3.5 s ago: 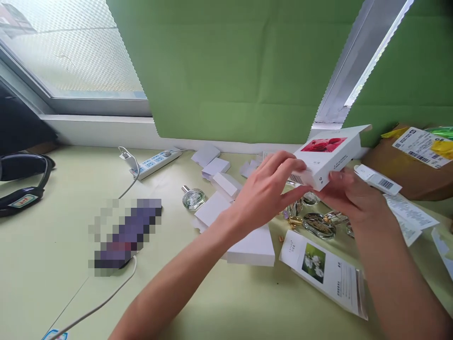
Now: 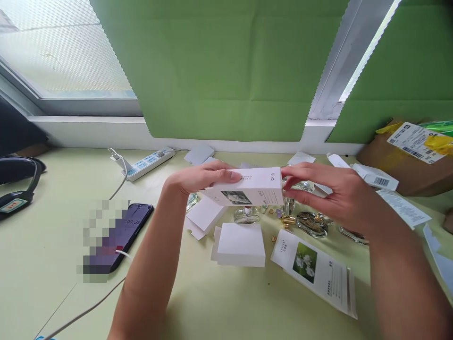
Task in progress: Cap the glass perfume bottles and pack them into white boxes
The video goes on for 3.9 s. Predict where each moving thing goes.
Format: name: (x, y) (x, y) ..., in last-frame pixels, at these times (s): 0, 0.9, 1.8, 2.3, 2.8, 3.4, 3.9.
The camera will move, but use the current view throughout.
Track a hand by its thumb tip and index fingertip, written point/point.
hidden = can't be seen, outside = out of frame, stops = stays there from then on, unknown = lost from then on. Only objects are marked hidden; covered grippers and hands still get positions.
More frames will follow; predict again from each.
white perfume box with dark green flower picture: (248, 186) (250, 206) (256, 187) (241, 137) (231, 159) stops
white perfume box with green picture: (331, 187) (331, 187) (331, 187) (331, 187) (331, 187) (320, 172) (314, 158)
left hand: (240, 179)/(245, 188) (242, 158)/(250, 170) (256, 186)/(268, 171) (245, 127)/(234, 129) (247, 149)/(244, 134) (246, 145)/(247, 132) (302, 182)/(308, 162)
right hand: (292, 196)/(276, 174) (295, 177)/(277, 163) (292, 179)/(287, 152) (351, 173)/(355, 171) (329, 188)/(335, 182) (329, 184)/(322, 164) (340, 139)/(322, 140)

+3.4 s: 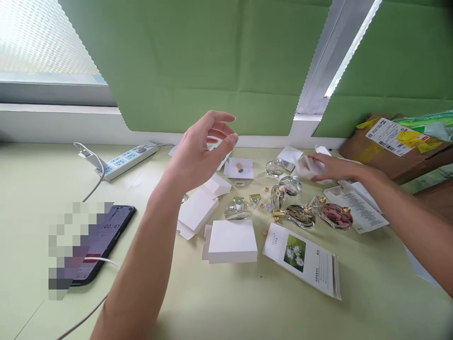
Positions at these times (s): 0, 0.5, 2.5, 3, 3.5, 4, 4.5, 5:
white perfume box with green picture: (309, 166) (315, 150) hidden (253, 151) (253, 151) (253, 151) (253, 151) hidden
white perfume box with orange flower picture: (323, 153) (323, 153) (323, 153) (321, 164) (343, 132) (314, 149) (320, 143) (321, 143)
left hand: (236, 139)/(237, 124) (294, 177)/(299, 156) (278, 178)/(283, 170) (279, 179)/(282, 173) (288, 176)/(287, 164) (301, 179)/(303, 159) (293, 176)/(287, 174) (288, 174)/(294, 161)
right hand: (316, 177)/(310, 158) (330, 133)/(313, 134) unknown

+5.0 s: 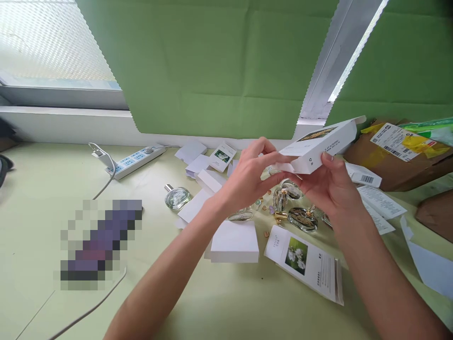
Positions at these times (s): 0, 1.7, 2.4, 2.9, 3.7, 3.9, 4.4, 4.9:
white perfume box with orange flower picture: (320, 145) (252, 147) stops
white perfume box with pink picture: (377, 219) (356, 206) (332, 182) (315, 185) (290, 165) (300, 130) (274, 154) (274, 154)
white perfume box with orange flower picture: (384, 202) (384, 202) (384, 202) (384, 202) (384, 202) (384, 202) (384, 202) (369, 175)
left hand: (289, 175)/(295, 163) (276, 185)/(278, 184) (332, 201)/(324, 179) (314, 191)/(309, 175) (301, 185)/(303, 179) (277, 189)/(283, 176) (260, 164)/(267, 162) (277, 174)/(281, 171)
right hand: (319, 151)/(319, 138) (360, 211)/(382, 195) (357, 184)/(357, 164) (352, 173)/(331, 165) (360, 143)/(341, 141) (309, 123)/(310, 131) (357, 162)/(370, 162) (378, 175)/(373, 174)

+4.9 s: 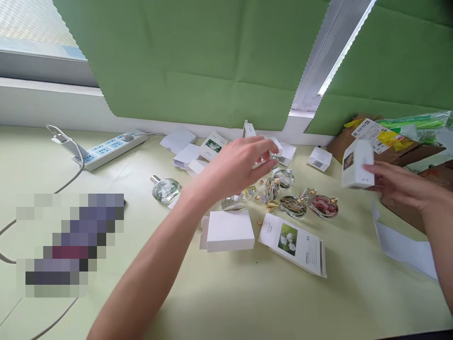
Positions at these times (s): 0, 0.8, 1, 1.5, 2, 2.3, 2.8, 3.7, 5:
white perfume box with orange flower picture: (357, 164) hidden (314, 140) (317, 134) (320, 135) (324, 134) (334, 123) (335, 123) (343, 185)
left hand: (278, 162)/(280, 160) (293, 158)/(292, 140) (289, 155)/(286, 138) (282, 152)/(277, 140) (282, 151)/(282, 136) (286, 149)/(282, 139) (306, 191)/(309, 183) (297, 172)/(309, 154) (302, 178)/(310, 180)
right hand: (358, 166)/(354, 165) (322, 135)/(318, 132) (320, 136)/(315, 134) (314, 135)/(305, 134) (317, 133)/(300, 133) (328, 132)/(304, 132) (335, 132)/(316, 130) (333, 133)/(311, 129) (349, 194)/(301, 160)

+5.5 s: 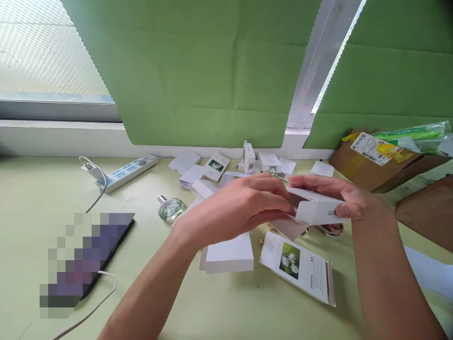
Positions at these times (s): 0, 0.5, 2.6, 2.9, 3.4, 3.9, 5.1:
white perfume box with orange flower picture: (310, 209) (339, 182) (303, 180) stops
white cardboard box insert: (294, 208) (231, 126) (171, 163) stops
left hand: (286, 213)/(294, 218) (212, 134)/(211, 137) (216, 149)/(218, 142) (213, 148)/(216, 135) (193, 168)/(198, 163) (218, 200)/(220, 187) (238, 216)/(243, 215)
right hand: (338, 214)/(294, 181) (357, 184)/(333, 165) (388, 197)/(380, 189) (377, 286)/(353, 253) (365, 199)/(369, 215) (350, 172)/(346, 175) (306, 190)/(302, 188)

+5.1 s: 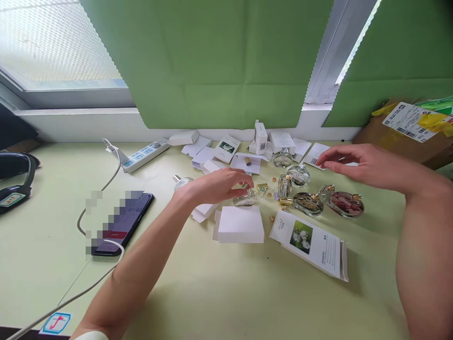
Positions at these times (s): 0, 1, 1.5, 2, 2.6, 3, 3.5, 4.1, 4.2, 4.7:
white perfume box with jasmine picture: (355, 162) (355, 162) hidden hidden hidden (309, 128) hidden hidden hidden (312, 117)
left hand: (248, 191)/(253, 191) (264, 231)/(279, 212) (269, 251)/(278, 233) (290, 221)/(302, 205) (278, 170)/(276, 155) (281, 187)/(285, 186) (288, 185)/(291, 176) (280, 175)/(295, 166) (280, 174)/(295, 166) (280, 171)/(292, 164)
right hand: (322, 166)/(318, 164) (353, 160)/(358, 156) unknown

